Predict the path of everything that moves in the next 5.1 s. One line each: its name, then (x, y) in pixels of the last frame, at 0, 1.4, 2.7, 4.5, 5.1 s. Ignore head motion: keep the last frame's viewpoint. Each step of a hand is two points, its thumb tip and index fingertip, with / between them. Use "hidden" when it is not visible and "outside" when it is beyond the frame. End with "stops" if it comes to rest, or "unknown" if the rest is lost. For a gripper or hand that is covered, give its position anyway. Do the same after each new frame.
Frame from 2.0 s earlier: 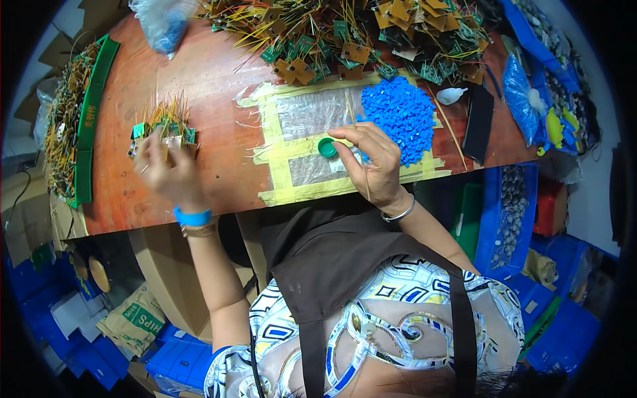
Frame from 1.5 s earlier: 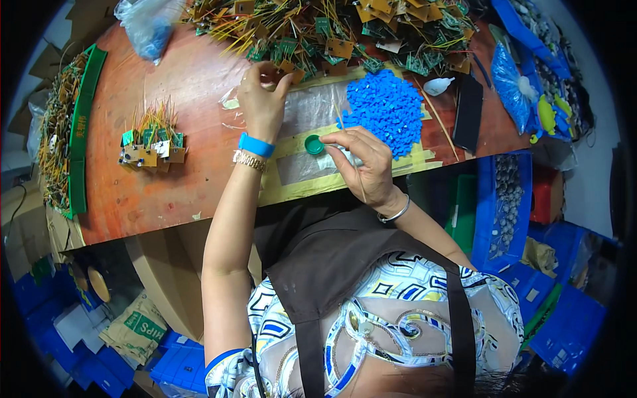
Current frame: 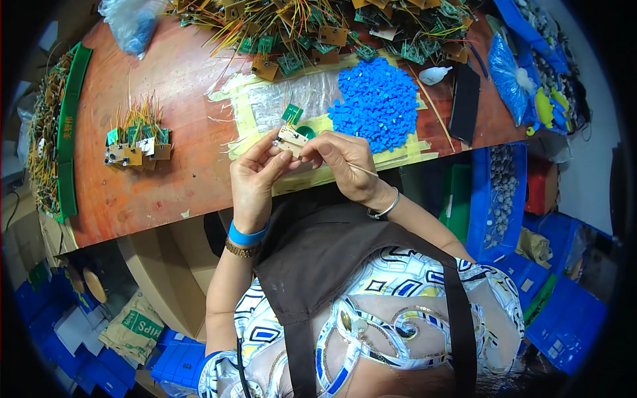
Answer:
thin wooden stick: (333, 157) hidden (317, 164) (346, 153) (334, 153)
brown and green wired circuit board: (291, 140) (293, 145) (294, 155) (121, 156) (121, 156)
brown and green wired circuit board: (265, 68) (265, 68) (265, 68) (266, 136) (292, 139)
left hand: (287, 153)/(280, 128) (293, 152)/(287, 126) (284, 145)/(291, 134) (260, 140)/(253, 123) (287, 151)/(281, 128)
right hand: (323, 145)/(307, 153) (308, 146)/(304, 132) (297, 146)/(293, 136) (342, 142)/(326, 146) (334, 142)/(312, 148)

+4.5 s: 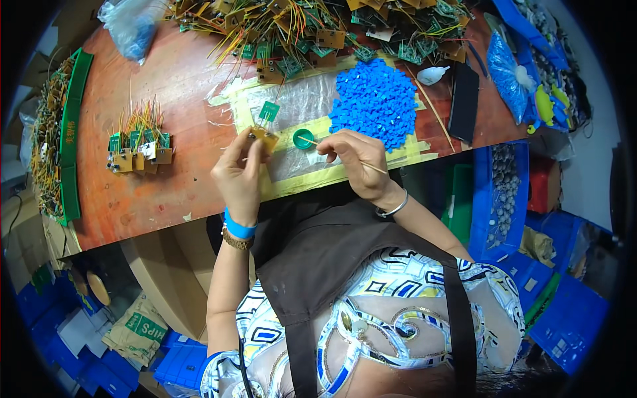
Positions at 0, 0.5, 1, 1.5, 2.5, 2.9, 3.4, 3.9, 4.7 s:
thin wooden stick: (343, 154) (331, 155) (331, 162) (344, 104) (329, 156) (326, 152) (325, 151) (314, 164) (343, 135)
brown and green wired circuit board: (263, 139) (289, 142) (292, 139) (285, 140) (297, 146) (298, 148) (299, 149) (283, 153) (116, 160)
left hand: (259, 143)/(252, 126) (286, 154)/(280, 130) (286, 152)/(280, 128) (281, 150)/(274, 127) (299, 152)/(293, 128) unknown
right hand: (339, 144)/(324, 148) (331, 144)/(310, 150) (316, 158)/(310, 156) (339, 104)/(335, 94) (307, 141)/(304, 127) (306, 144)/(303, 132) (305, 142)/(302, 132) (293, 147)/(289, 135) (323, 134)/(319, 119)

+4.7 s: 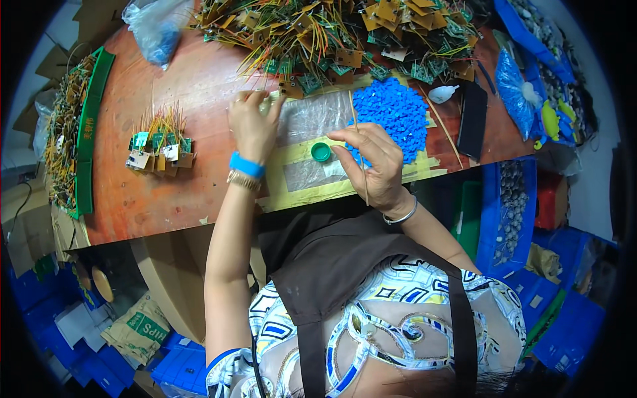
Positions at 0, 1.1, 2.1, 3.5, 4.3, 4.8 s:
thin wooden stick: (359, 149) (329, 140) (354, 168) (384, 169) (345, 169) (346, 165)
brown and green wired circuit board: hidden (267, 140) (280, 147) (304, 151) (316, 152) (320, 157)
left hand: (274, 99)/(265, 96) (268, 146)/(259, 125) (268, 144)/(265, 129) (304, 163)/(296, 136) (321, 165)/(316, 138) (324, 168)/(319, 142)
right hand: (341, 147)/(339, 133) (319, 147)/(313, 129) (348, 160)/(339, 161) (352, 152)/(345, 146) (324, 157)/(323, 148) (331, 156)/(328, 146)

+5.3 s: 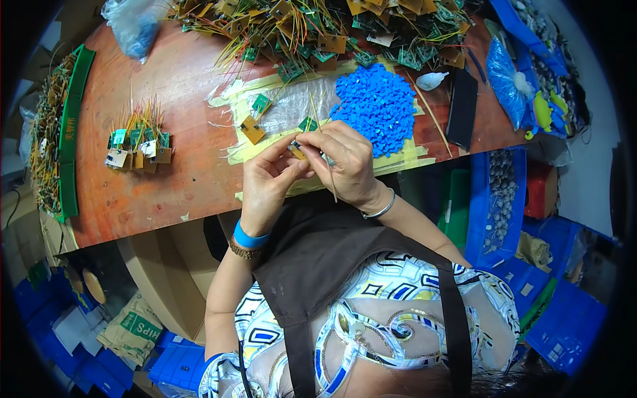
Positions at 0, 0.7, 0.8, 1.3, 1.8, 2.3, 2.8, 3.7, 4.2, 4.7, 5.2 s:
thin wooden stick: (325, 157) (333, 161) (338, 138) (338, 140) (339, 160) (337, 158) (334, 163) (349, 115) (347, 130) (326, 154) (326, 155)
brown and green wired circuit board: (300, 151) (198, 149) (134, 153) (112, 160) (123, 158) stops
brown and green wired circuit board: (252, 129) (252, 129) (252, 129) (252, 129) (252, 129) (254, 147) (287, 145) (288, 142) (294, 143) (301, 149) (301, 151)
small blue plastic cap: hidden hidden hidden hidden hidden hidden hidden hidden (319, 121) (296, 140) (297, 142)
left hand: (306, 161)/(303, 135) (187, 150)/(192, 134) (131, 155)/(133, 141) (100, 165)/(105, 159) (226, 127)/(219, 117) (249, 139)/(248, 129) (284, 153)/(279, 132) (282, 153)/(277, 130) (291, 152)/(284, 128) (300, 155)/(297, 132) (302, 157)/(298, 134)
right hand: (308, 147)/(307, 138) (307, 144)/(300, 130) (315, 140)/(309, 124) (321, 140)/(316, 125) (326, 153)/(310, 139) (326, 150)/(319, 151) (328, 153)/(310, 155) (343, 111)/(339, 103) (325, 128)/(324, 119) (308, 145)/(308, 136) (307, 146)/(307, 137)

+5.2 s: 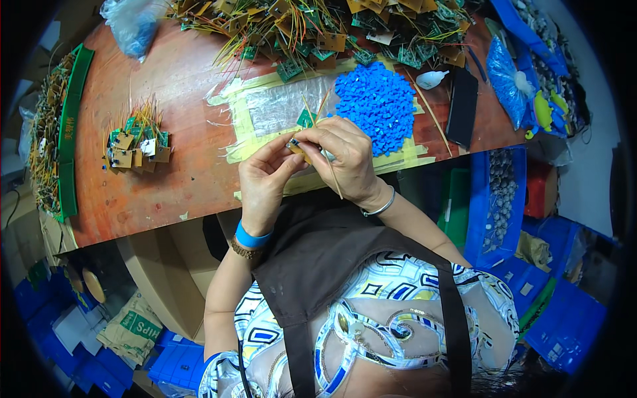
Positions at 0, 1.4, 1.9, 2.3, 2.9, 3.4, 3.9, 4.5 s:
thin wooden stick: (324, 154) (335, 149) (341, 142) (337, 148) (337, 155) (338, 168) (337, 159) (327, 165)
brown and green wired circuit board: (300, 150) (112, 156) stops
brown and green wired circuit board: hidden hidden (227, 24) (212, 130) (237, 123) (238, 122) (252, 154) (284, 151)
left hand: (300, 156)/(297, 133) (178, 94)/(173, 87) (236, 40)/(235, 21) (212, 131)/(208, 121) (236, 127)/(221, 131) (233, 120)/(224, 118) (242, 147)/(242, 135) (284, 162)/(278, 136)
right hand: (306, 145)/(305, 136) (315, 141)/(310, 129) (326, 141)/(321, 131) (318, 143)/(313, 135) (317, 149)/(312, 139) (329, 163)/(315, 149) (327, 150)/(320, 151) (324, 156)/(306, 161)

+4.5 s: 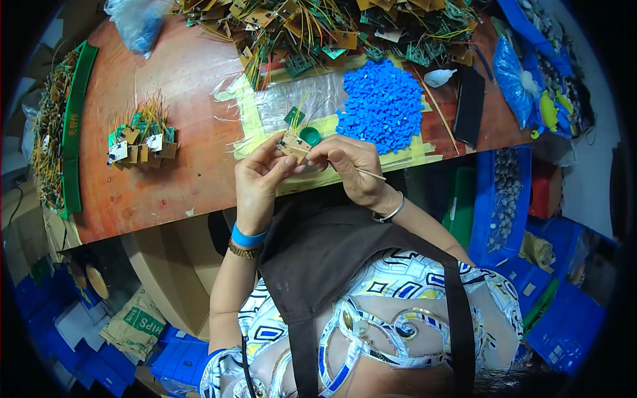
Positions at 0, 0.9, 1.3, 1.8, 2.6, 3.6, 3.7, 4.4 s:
thin wooden stick: (336, 161) (364, 105) (347, 108) (347, 158) (338, 152) (344, 135) (344, 135) (351, 147)
brown and green wired circuit board: (293, 147) (289, 145) (293, 143) (305, 147) (310, 154) (197, 146) (186, 148) (176, 153)
small blue plastic cap: hidden hidden (336, 109) (311, 140) (305, 144) hidden hidden hidden
left hand: (293, 158)/(287, 132) (289, 156)/(280, 128) (293, 154)/(286, 128) (305, 155)/(298, 128) (312, 159)/(309, 133) (205, 147)/(204, 133) (188, 148)/(186, 136) (232, 51)/(227, 51)
right hand: (334, 153)/(315, 157) (347, 120)/(349, 107) (339, 114)/(339, 103) (323, 140)/(322, 130) (318, 146)/(318, 133) (316, 141)/(313, 128) (318, 140)/(315, 127) (328, 146)/(326, 137)

